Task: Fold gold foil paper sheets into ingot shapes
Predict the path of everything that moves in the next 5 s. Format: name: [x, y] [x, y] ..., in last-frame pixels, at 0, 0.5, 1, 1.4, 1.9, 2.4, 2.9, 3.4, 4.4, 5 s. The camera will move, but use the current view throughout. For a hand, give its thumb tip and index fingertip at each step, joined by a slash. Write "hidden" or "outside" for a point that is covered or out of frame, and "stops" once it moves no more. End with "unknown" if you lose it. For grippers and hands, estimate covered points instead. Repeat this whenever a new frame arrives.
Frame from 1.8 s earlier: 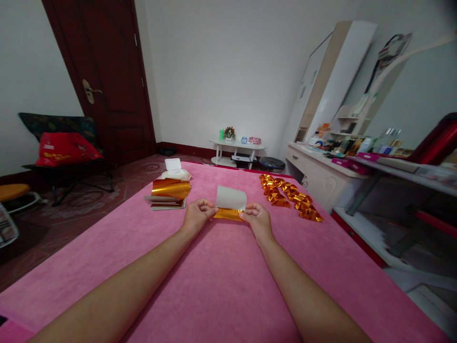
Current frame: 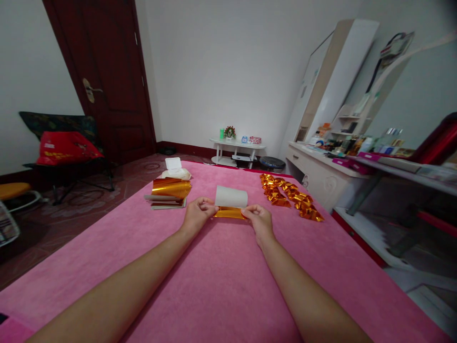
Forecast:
gold foil paper sheet: [231, 204] [230, 212] stops
left hand: [219, 208]/[213, 205] [217, 218]/[221, 212] [224, 220]/[228, 222] [225, 222]/[228, 223] [229, 224]/[226, 219] [215, 224]/[226, 220] [229, 216]/[222, 221] [220, 217]/[222, 217] [225, 225]/[224, 208] [224, 226]/[229, 222]
right hand: [243, 209]/[245, 211] [243, 220]/[242, 220] [242, 220]/[236, 220] [230, 221]/[236, 219] [243, 225]/[240, 218] [237, 225]/[238, 219] [239, 220]/[239, 219] [243, 219]/[241, 216] [242, 227]/[239, 217] [240, 226]/[237, 220]

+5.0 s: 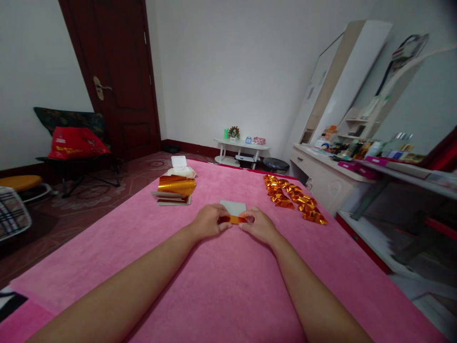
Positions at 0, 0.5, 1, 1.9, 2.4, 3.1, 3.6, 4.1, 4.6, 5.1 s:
left hand: [228, 224]/[233, 221] [228, 208]/[230, 209] [224, 195]/[223, 200] [225, 207]/[223, 194] [224, 205]/[218, 196] [224, 208]/[225, 205] [230, 217]/[230, 207] [230, 213]/[230, 209] stops
right hand: [243, 225]/[240, 219] [248, 207]/[247, 215] [246, 199]/[247, 210] [243, 208]/[246, 214] [244, 209]/[245, 209] [244, 211]/[243, 207] [242, 217]/[240, 206] [241, 214]/[239, 209] [243, 212]/[243, 212] [243, 213]/[240, 207]

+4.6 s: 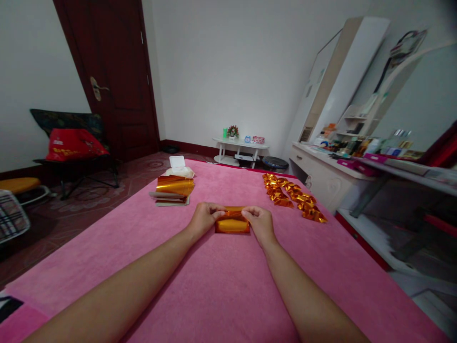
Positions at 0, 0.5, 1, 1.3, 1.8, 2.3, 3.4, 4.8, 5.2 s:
right hand: [242, 212]/[242, 211] [241, 212]/[239, 207] [238, 215]/[236, 213] [239, 214]/[237, 212] [239, 214]/[238, 213] [244, 210]/[244, 209] [246, 209]/[248, 207] [246, 208]/[249, 203] [246, 208]/[248, 203]

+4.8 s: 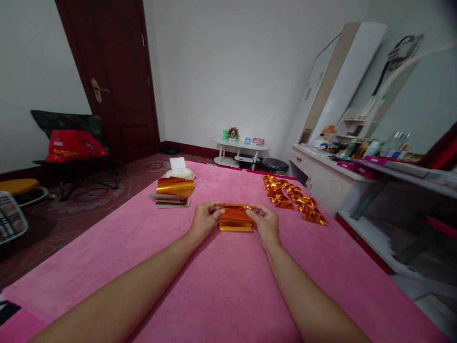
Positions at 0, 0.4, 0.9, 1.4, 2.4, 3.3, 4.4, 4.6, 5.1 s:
gold foil paper sheet: [236, 217] [235, 218] [236, 218] [233, 221] [230, 219] [231, 222] [230, 228] stops
left hand: [226, 211]/[226, 205] [225, 211]/[227, 206] [226, 211]/[228, 207] [227, 210]/[226, 208] [222, 208]/[222, 207] [224, 211]/[223, 211] [232, 217]/[235, 216] stops
right hand: [247, 210]/[250, 205] [247, 210]/[249, 205] [249, 208]/[249, 204] [248, 210]/[247, 208] [248, 213]/[242, 206] [242, 216]/[240, 214] [237, 218]/[239, 218] [237, 217]/[240, 211] [237, 217]/[240, 216]

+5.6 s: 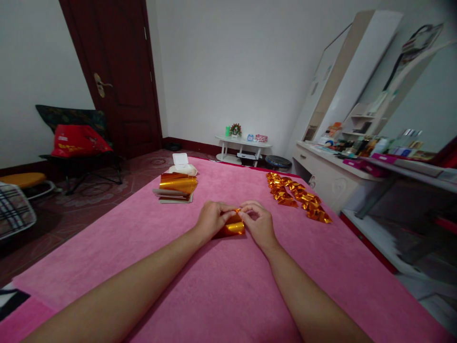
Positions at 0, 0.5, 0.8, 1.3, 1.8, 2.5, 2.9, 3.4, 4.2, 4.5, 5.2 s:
gold foil paper sheet: [232, 224] [234, 224] [233, 224] [232, 225] [233, 225] [233, 226] [234, 220] [236, 214] [238, 214] [238, 215] [234, 228]
left hand: [235, 213]/[240, 210] [235, 213]/[239, 212] [234, 214]/[238, 211] [233, 213]/[236, 217] [234, 213]/[237, 216] [236, 214]/[239, 218] [232, 207]/[232, 211] [226, 200]/[227, 203] [226, 201]/[225, 202] [226, 202]/[224, 205] [224, 219]/[231, 219]
right hand: [242, 212]/[242, 214] [243, 212]/[242, 214] [242, 212]/[242, 214] [242, 212]/[241, 214] [243, 212]/[241, 212] [241, 215]/[241, 216] [250, 208]/[249, 211] [255, 205]/[254, 208] [255, 205]/[254, 210] [254, 205]/[254, 210] [249, 219]/[247, 221]

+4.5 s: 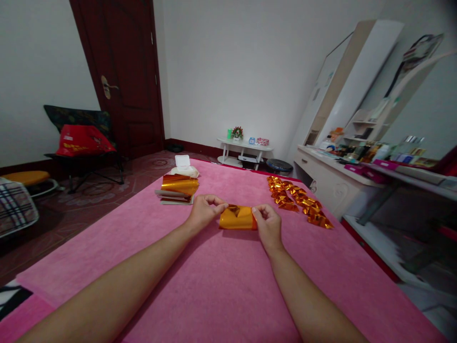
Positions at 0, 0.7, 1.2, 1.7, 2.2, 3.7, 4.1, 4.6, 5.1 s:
gold foil paper sheet: [239, 218] [234, 231] [235, 233] [233, 229] [235, 228] [249, 220] [238, 219] [232, 234] [230, 218]
left hand: [227, 205]/[225, 207] [224, 221]/[232, 222] [228, 225]/[233, 226] [221, 220]/[231, 221] [222, 220]/[231, 216] [216, 213]/[213, 216] [229, 203]/[228, 208] [233, 214]/[230, 222] [223, 200]/[218, 210]
right hand: [255, 208]/[255, 213] [250, 222]/[248, 224] [249, 222]/[247, 221] [236, 219]/[245, 222] [246, 227]/[245, 224] [259, 214]/[258, 215] [249, 213]/[248, 214] [232, 223]/[235, 228] [243, 210]/[243, 215]

